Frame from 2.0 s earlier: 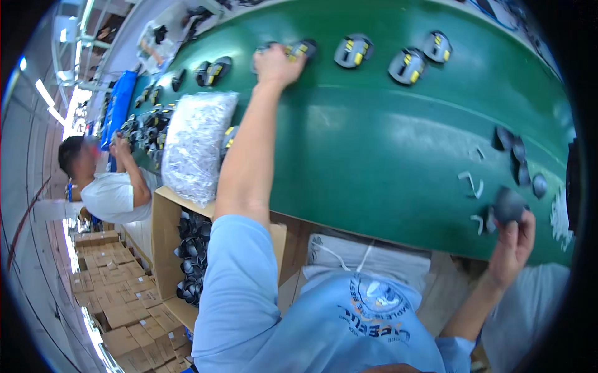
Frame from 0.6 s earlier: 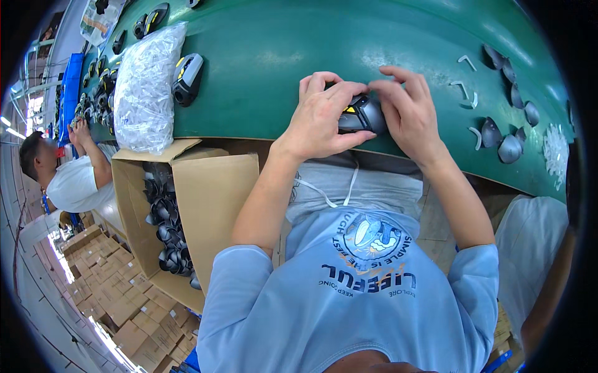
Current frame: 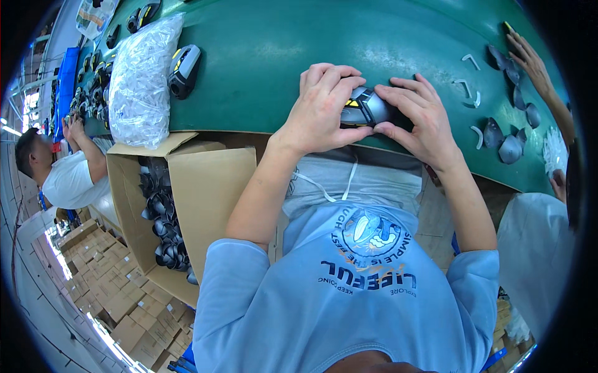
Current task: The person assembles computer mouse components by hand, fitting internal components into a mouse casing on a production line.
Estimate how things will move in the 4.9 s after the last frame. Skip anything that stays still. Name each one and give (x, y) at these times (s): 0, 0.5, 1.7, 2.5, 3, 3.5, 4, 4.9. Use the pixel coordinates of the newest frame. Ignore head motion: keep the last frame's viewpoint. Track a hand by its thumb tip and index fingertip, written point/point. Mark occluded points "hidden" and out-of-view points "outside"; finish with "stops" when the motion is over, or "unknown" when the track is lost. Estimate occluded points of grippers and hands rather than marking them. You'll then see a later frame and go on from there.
black and yellow mouse body: (355, 107) (353, 108) (386, 120) (370, 123) (359, 105) (363, 96) (373, 135) (371, 102)
gray domed mouse cover: (377, 108) (378, 110) (412, 115) (394, 101) (392, 112) (393, 101) (385, 108) (391, 102)
left hand: (367, 126)/(362, 82) (365, 127)/(358, 82) (392, 133)/(388, 111) (376, 107)/(371, 101) (386, 131)/(357, 86) (384, 120)/(348, 86) (370, 105)/(380, 107) (385, 123)/(372, 78)
right hand: (382, 124)/(380, 88) (378, 127)/(378, 89) (450, 68)/(406, 92) (399, 115)/(395, 89) (384, 154)/(391, 115) (371, 131)/(390, 102) (400, 126)/(391, 109) unknown

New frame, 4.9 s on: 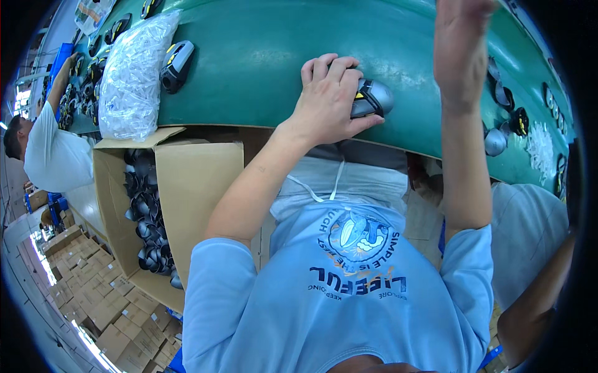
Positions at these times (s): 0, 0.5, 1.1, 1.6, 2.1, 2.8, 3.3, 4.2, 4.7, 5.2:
black and yellow mouse body: (360, 98) (363, 95) outside outside outside outside hidden hidden hidden hidden
gray domed mouse cover: (380, 97) (384, 91) outside outside outside hidden hidden hidden hidden hidden
black and yellow mouse body: hidden hidden outside outside (368, 78) (363, 93) (364, 100) (359, 98) (365, 96) (360, 96)
gray domed mouse cover: (477, 126) (477, 126) (477, 126) (477, 126) (471, 119) (421, 77) (425, 74) (425, 74) (424, 74) (384, 91)
curved translucent plastic strip: (466, 130) (466, 130) (466, 130) (466, 130) (466, 130) (466, 130) (449, 119) hidden hidden hidden
left hand: (374, 118)/(362, 74) (378, 113)/(366, 72) outside outside (360, 93)/(369, 55) (362, 109)/(360, 67) (356, 110)/(367, 71) (357, 113)/(368, 70) (361, 109)/(362, 67) (364, 114)/(362, 72)

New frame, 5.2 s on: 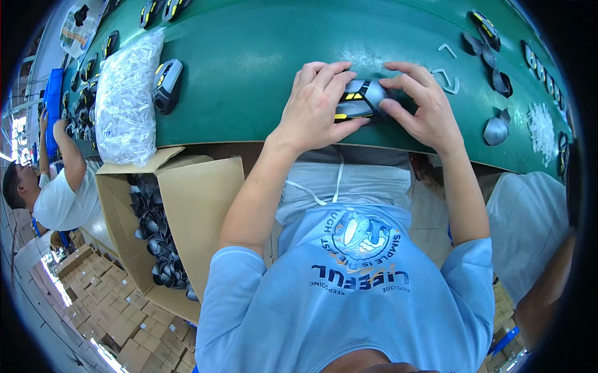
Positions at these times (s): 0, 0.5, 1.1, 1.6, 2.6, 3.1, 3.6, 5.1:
gray domed mouse cover: (377, 96) (383, 98) (384, 99) (388, 101) (383, 101) (378, 101) (379, 104) (386, 104)
left hand: (359, 117)/(353, 75) (360, 118)/(355, 77) (357, 120)/(355, 78) (359, 123)/(357, 80) (356, 123)/(356, 80) (354, 123)/(353, 81) (356, 128)/(359, 84) (378, 126)/(340, 90)
right hand: (387, 95)/(387, 74) (381, 118)/(380, 78) (382, 119)/(376, 82) (388, 117)/(378, 84) (383, 122)/(380, 90) (382, 124)/(375, 81) (379, 117)/(376, 89) (367, 138)/(377, 95)

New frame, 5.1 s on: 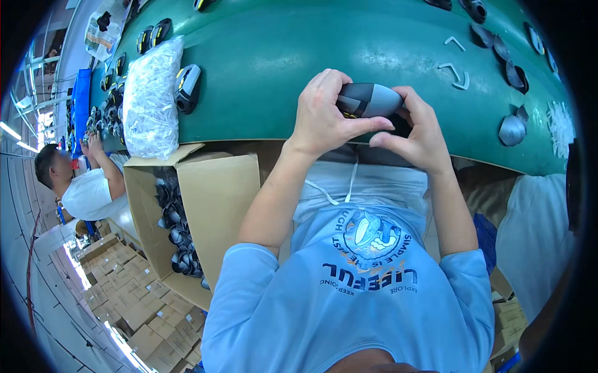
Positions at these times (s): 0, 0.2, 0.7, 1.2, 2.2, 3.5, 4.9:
black and yellow mouse body: (355, 101) (354, 99) (358, 98) (367, 120) (353, 125) (367, 131) (369, 95)
gray domed mouse cover: (385, 100) (385, 100) (378, 81) (376, 89) (371, 116) (382, 102) hidden
left hand: (385, 124)/(346, 89) (386, 122)/(350, 90) (377, 93)/(356, 86) (350, 85)/(372, 92) (376, 137)/(362, 104) (358, 110)/(365, 101) (381, 113)/(355, 75)
right hand: (371, 135)/(383, 92) (371, 133)/(385, 94) (384, 111)/(384, 83) (393, 104)/(381, 92) (378, 138)/(375, 128) (405, 118)/(387, 102) (335, 26)/outside

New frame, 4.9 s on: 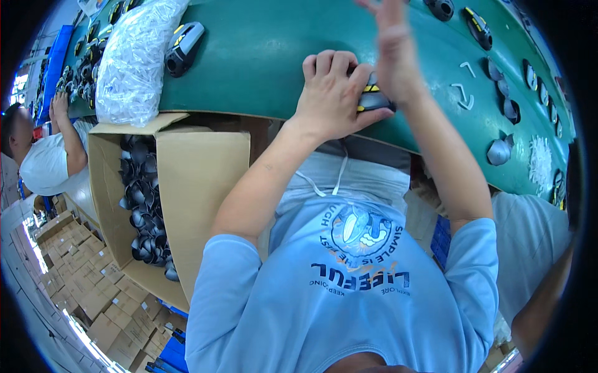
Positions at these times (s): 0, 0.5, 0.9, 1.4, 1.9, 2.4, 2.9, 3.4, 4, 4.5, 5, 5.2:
black and yellow mouse body: (370, 93) outside outside stops
black and yellow mouse body: outside outside outside (391, 41) (347, 57) (350, 96) (363, 100) (360, 101) (362, 105) (408, 113) (401, 88) (383, 102)
gray domed mouse cover: (498, 152) (498, 152) (498, 152) (492, 151) (492, 135) (363, 96) (399, 99) (386, 103) (384, 106) (396, 110) (400, 87) (378, 94)
left hand: (384, 113)/(366, 72) outside outside (309, 28)/(286, 2) (329, 75)/(328, 37) (352, 119)/(348, 76) (358, 122)/(354, 79) (360, 125)/(356, 80) (359, 127)/(355, 82) (378, 128)/(369, 100) (386, 105)/(360, 79) (380, 108)/(359, 81)
right hand: (417, 29)/outside (436, 111)/(412, 86) (455, 139)/(451, 122) (489, 156)/(501, 151) (493, 145)/(496, 133) (373, 113)/(368, 85) (395, 116)/(402, 74) (382, 128)/(382, 87) (381, 123)/(381, 90) (426, 78)/(393, 80) (447, 64)/(404, 56) (408, 79)/(389, 81)

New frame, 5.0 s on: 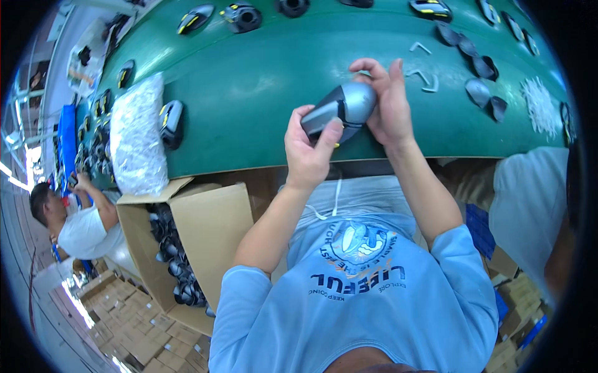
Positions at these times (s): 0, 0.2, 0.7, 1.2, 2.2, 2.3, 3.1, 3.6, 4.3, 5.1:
black and yellow mouse body: (332, 114) (323, 129) (336, 121) (330, 112) (340, 115) (336, 119) (342, 109) (331, 112) (328, 122) (327, 120)
gray domed mouse cover: (358, 101) (338, 116) (364, 115) (357, 104) (365, 110) (362, 113) (360, 103) (354, 101) (348, 112) (346, 110)
left hand: (346, 125)/(320, 107) (342, 129)/(322, 109) (358, 137)/(329, 110) (350, 119)/(325, 102) (359, 141)/(326, 106) (357, 137)/(324, 108) (359, 125)/(334, 89) (349, 126)/(326, 91) (347, 132)/(325, 99) (345, 133)/(319, 98)
right hand: (394, 57)/(351, 69) (354, 93)/(344, 100) (351, 158)/(362, 110) (361, 124)/(357, 97) (352, 141)/(363, 107) (349, 142)/(360, 107) (292, 70)/outside (418, 50)/(378, 5) (443, 44)/(418, 65) unknown

